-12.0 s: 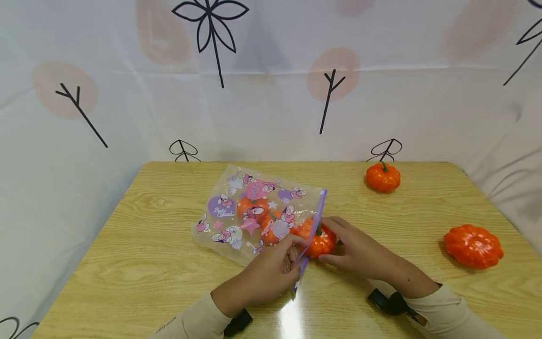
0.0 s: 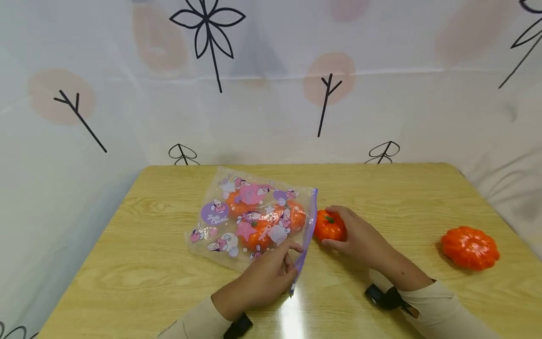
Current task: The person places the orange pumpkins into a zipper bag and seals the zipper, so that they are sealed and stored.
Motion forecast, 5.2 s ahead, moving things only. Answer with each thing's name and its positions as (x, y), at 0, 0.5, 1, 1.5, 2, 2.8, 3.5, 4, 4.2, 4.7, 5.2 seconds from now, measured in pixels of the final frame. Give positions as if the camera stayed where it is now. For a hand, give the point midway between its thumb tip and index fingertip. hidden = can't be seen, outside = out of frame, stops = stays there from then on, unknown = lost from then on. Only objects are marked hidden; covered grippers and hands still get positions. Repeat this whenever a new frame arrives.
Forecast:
small orange pumpkin with green stem: (329, 227) (329, 226) (328, 226) (323, 233) (322, 235) (318, 239) (315, 238) (314, 237) (314, 235) stops
right hand: (333, 226) (332, 227) (331, 226) (326, 231) (324, 234) (320, 238) (318, 240) (318, 239) (318, 237) stops

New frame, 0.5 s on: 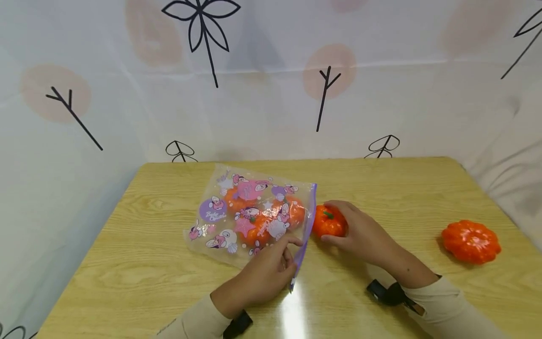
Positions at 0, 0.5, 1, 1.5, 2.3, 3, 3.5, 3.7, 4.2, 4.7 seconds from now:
small orange pumpkin with green stem: (329, 222) (327, 222) (323, 229) (321, 231) (318, 235) (315, 235) (314, 233) (314, 231) stops
right hand: (332, 223) (330, 222) (325, 227) (323, 231) (319, 234) (317, 236) (317, 236) (317, 233) stops

